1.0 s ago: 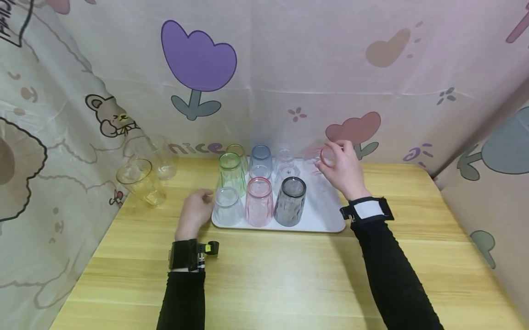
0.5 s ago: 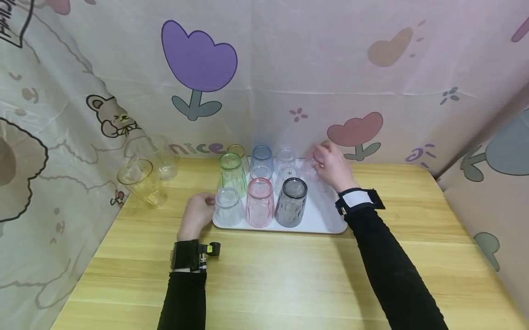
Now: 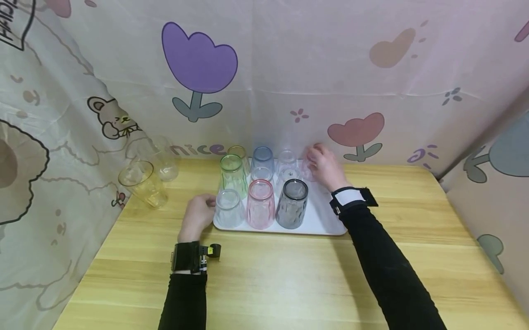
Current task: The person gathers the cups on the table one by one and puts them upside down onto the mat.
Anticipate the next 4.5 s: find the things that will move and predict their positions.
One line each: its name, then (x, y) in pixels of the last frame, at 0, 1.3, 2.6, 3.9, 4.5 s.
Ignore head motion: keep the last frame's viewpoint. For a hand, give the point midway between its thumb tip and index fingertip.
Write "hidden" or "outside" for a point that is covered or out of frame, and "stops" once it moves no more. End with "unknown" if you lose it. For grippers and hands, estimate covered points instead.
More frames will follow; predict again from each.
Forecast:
tall amber glass: (144, 184) (144, 184) (144, 184) (143, 182) (152, 174)
left hand: (218, 206) (202, 183) (131, 177) (134, 173) (128, 170)
right hand: (314, 157) (341, 173) (351, 207) (352, 205) (350, 187)

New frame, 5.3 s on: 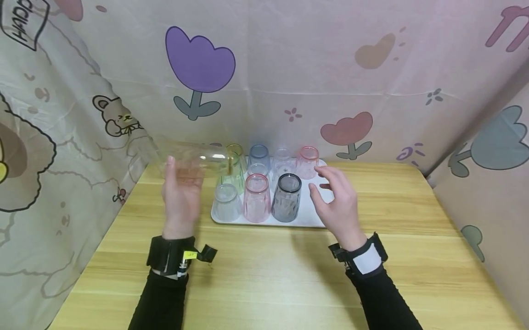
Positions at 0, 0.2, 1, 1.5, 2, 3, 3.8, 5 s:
tall amber glass: (195, 161) (215, 167) (267, 187) (269, 186) (281, 182) (342, 160) (320, 176) (312, 177)
left hand: (177, 159) (195, 166) (248, 176) (249, 177) (241, 174) (204, 179) (215, 199) (214, 200)
right hand: (318, 177) (308, 180) (287, 194) (287, 198) (301, 191) (352, 155) (327, 166) (317, 163)

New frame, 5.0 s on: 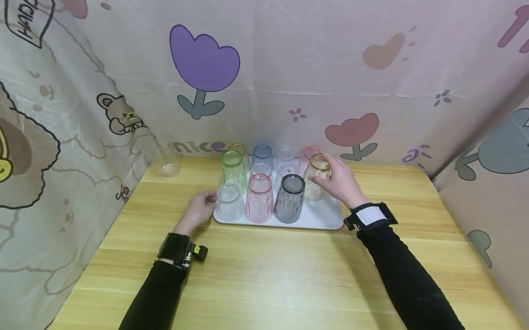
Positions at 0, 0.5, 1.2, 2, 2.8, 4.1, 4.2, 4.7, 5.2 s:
tall clear glass: (160, 154) (160, 154) (160, 154) (158, 155) (159, 156) (179, 147) (181, 146) (211, 150) (249, 160)
left hand: (217, 200) (203, 181) (154, 156) (154, 146) (158, 148) (162, 139) (162, 138) (194, 141) (232, 154)
right hand: (321, 164) (338, 154) (345, 185) (346, 205) (346, 205) (341, 188) (339, 185) (316, 175) (295, 175)

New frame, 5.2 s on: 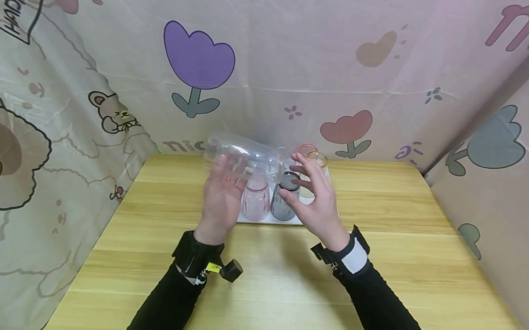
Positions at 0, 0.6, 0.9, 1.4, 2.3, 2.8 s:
tall clear glass: (246, 158) (265, 169) (271, 170) (298, 163) (335, 184) (326, 197)
left hand: (228, 152) (248, 162) (252, 166) (218, 169) (212, 199) (213, 204)
right hand: (292, 173) (291, 177) (299, 178) (333, 166) (355, 170) (333, 183)

